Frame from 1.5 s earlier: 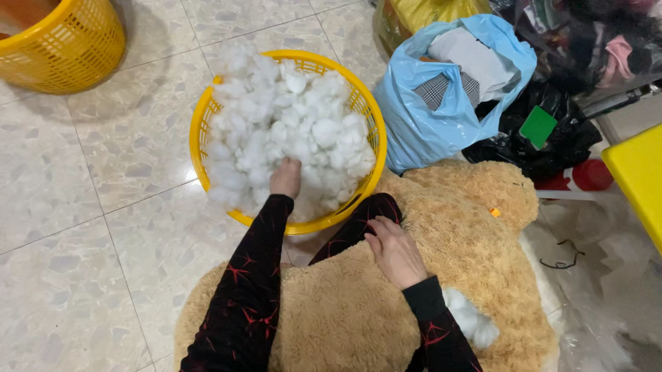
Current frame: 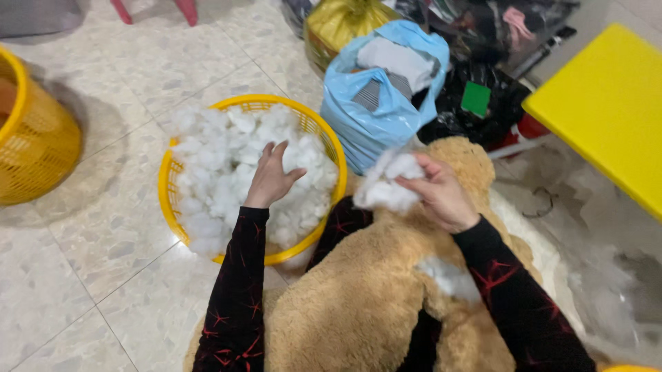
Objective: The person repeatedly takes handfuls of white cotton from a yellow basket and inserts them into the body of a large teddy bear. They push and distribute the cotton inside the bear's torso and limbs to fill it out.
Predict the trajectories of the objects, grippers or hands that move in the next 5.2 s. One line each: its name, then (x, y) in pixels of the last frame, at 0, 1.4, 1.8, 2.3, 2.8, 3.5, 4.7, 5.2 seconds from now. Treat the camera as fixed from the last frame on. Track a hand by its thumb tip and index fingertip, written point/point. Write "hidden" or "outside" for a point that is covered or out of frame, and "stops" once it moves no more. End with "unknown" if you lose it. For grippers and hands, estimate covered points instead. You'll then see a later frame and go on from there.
large tan teddy bear: (424, 238) (476, 247) (455, 240) (431, 226) (431, 226) (431, 226) (456, 243) (450, 244)
handful of white cotton: (390, 182) (470, 276) hidden hidden hidden hidden hidden hidden
handful of white cotton: hidden hidden hidden hidden hidden (291, 132) (601, 318) (542, 298)
left hand: (309, 171)/(289, 139) (473, 280)/(492, 220) (440, 237)/(459, 223) (304, 157)/(296, 146) (304, 150)/(299, 137) (292, 144)/(289, 123) (461, 295)/(485, 288) (443, 323)/(470, 290)
right hand: (402, 180)/(396, 162) (474, 283)/(490, 268) (462, 258)/(493, 222) (358, 259)/(360, 223) (325, 253)/(326, 230) (296, 139)/(295, 128) (624, 332)/(626, 307) (563, 304)/(556, 283)

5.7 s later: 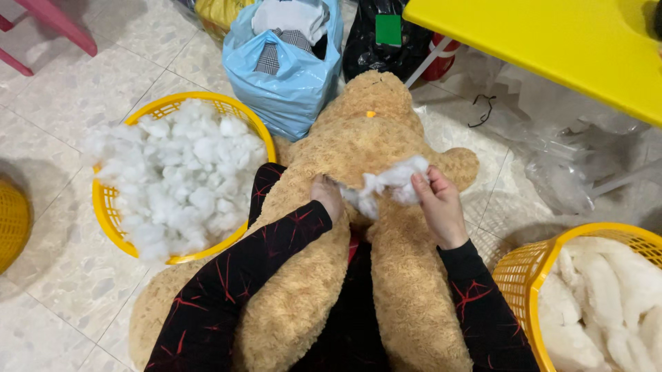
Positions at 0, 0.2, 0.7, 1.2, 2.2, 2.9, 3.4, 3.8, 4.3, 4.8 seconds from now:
handful of white cotton: (397, 178) (400, 178) (383, 190) (370, 193) hidden hidden hidden hidden hidden hidden
left hand: (340, 204)/(335, 192) (349, 219)/(343, 205) (333, 226)/(328, 218) (358, 193)/(361, 188) (362, 179)/(354, 124) (353, 219)/(354, 185) (335, 214)/(342, 197) (335, 213)/(340, 168) (198, 177)/(200, 178) (199, 164)/(194, 157)
right hand: (417, 176)/(408, 169) (417, 176)/(410, 169) (401, 189)/(396, 181) (370, 210)/(370, 181) (373, 165)/(377, 114) (351, 224)/(358, 193) (365, 233)/(362, 203) (346, 226)/(339, 181) (214, 183)/(215, 166) (219, 163)/(215, 145)

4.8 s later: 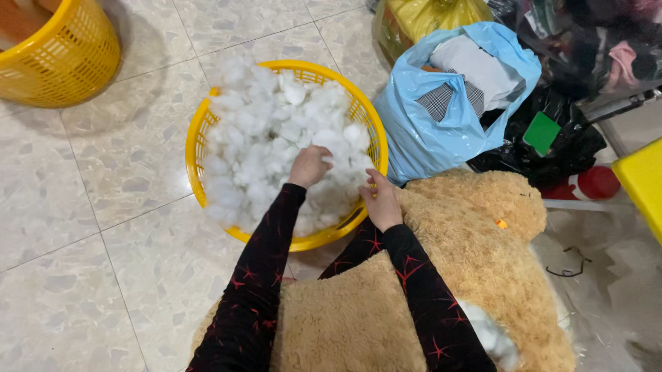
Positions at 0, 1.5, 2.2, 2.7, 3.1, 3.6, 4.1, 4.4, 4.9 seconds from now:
large tan teddy bear: (465, 271) (447, 280) (455, 270) (467, 274) (467, 274) (467, 274) (473, 284) (470, 289) (477, 279)
handful of white cotton: (333, 153) (451, 334) hidden hidden hidden hidden hidden hidden hidden
handful of white cotton: hidden hidden hidden hidden (337, 180) (458, 242) hidden hidden hidden
left hand: (330, 166)/(329, 156) outside (407, 253)/(417, 241) (331, 198)/(327, 178) (336, 173)/(340, 171) (439, 246)/(462, 227) (485, 363)/(487, 352) (427, 363)/(417, 349) (367, 168)/(376, 162)
right hand: (359, 188)/(367, 167) outside (473, 364)/(473, 346) (359, 199)/(366, 180) (366, 200)/(375, 179) (463, 248)/(471, 231) outside/(491, 367) outside (419, 267)/(421, 240)

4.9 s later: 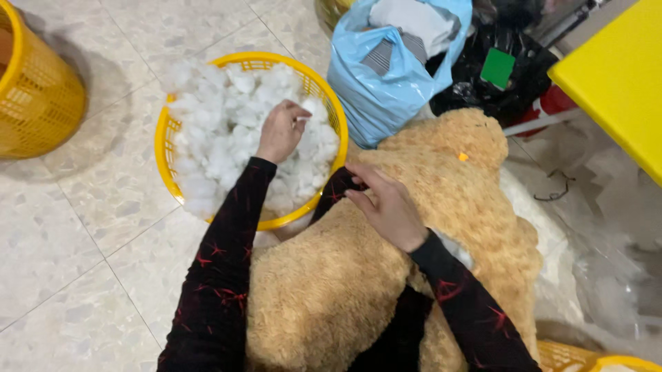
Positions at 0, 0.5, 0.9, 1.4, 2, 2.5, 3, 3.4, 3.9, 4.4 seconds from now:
handful of white cotton: hidden hidden (289, 121) (299, 113) (473, 245) (453, 262) hidden hidden hidden hidden
left hand: (303, 124)/(310, 116) (294, 139)/(296, 138) (271, 125)/(265, 122) (273, 149)/(273, 116) (429, 253)/(411, 235) (380, 278)/(386, 275) (406, 281)/(410, 257) (388, 279)/(382, 265) (288, 119)/(289, 112) (303, 160)/(304, 156)
right hand: (358, 198)/(356, 173) (333, 157)/(340, 138) (300, 162)/(318, 117) (298, 119)/(298, 108) (488, 261)/(495, 239) (449, 300)/(445, 288) (425, 309)/(443, 268) (429, 314)/(450, 301) (317, 169)/(317, 133) (333, 143)/(335, 132)

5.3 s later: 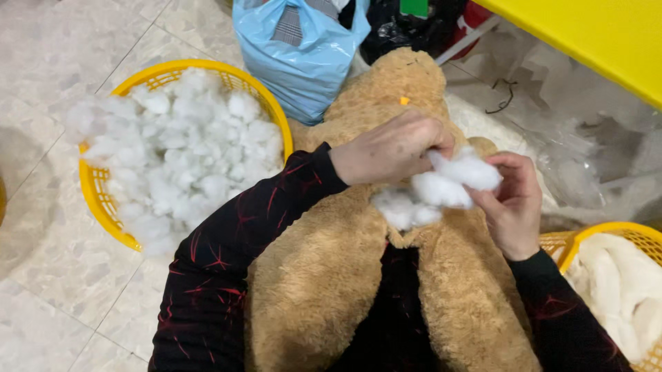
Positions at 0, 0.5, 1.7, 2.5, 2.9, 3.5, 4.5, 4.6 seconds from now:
large tan teddy bear: (403, 181) (393, 158) (388, 161) (388, 161) (388, 161) (406, 163) (383, 165) (383, 165)
handful of white cotton: (455, 179) (399, 198) hidden hidden hidden hidden hidden hidden
handful of white cotton: hidden hidden (252, 135) (230, 100) (259, 117) (420, 187) hidden hidden
left hand: (430, 163)/(437, 156) (375, 230)/(380, 200) (244, 139)/(245, 124) (219, 113)/(220, 101) (241, 98)/(237, 75) (409, 203)/(417, 193) (222, 146)/(225, 139) (212, 160)/(217, 158)
right hand: (470, 188)/(485, 162) (402, 241)/(422, 221) (252, 127)/(242, 100) (236, 114)/(251, 81) (274, 125)/(273, 96) (421, 217)/(415, 206) (300, 205)/(302, 194) (260, 188)/(264, 183)

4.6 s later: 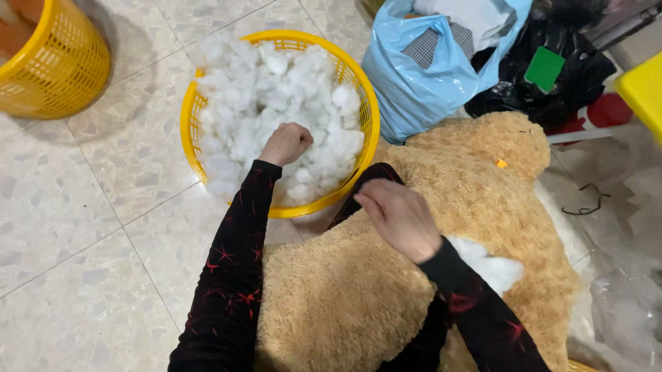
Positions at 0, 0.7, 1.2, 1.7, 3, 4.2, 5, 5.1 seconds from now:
large tan teddy bear: (468, 217) (468, 217) (468, 217) (488, 230) (471, 226) (469, 219) stops
handful of white cotton: hidden (276, 130) (436, 214) (485, 280) (477, 270) hidden hidden hidden
left hand: (305, 142)/(310, 142) (267, 124)/(271, 116) (446, 186)/(463, 183) (490, 266)/(510, 269) (455, 288)/(454, 276) (304, 136)/(306, 135) (305, 157)/(312, 149) (314, 159)/(323, 153)
right hand: (363, 201)/(367, 197) (347, 162)/(348, 151) (466, 201)/(482, 171) (499, 283)/(509, 272) (443, 304)/(469, 279) (346, 186)/(364, 146) (359, 114)/(335, 107) (343, 126)/(331, 109)

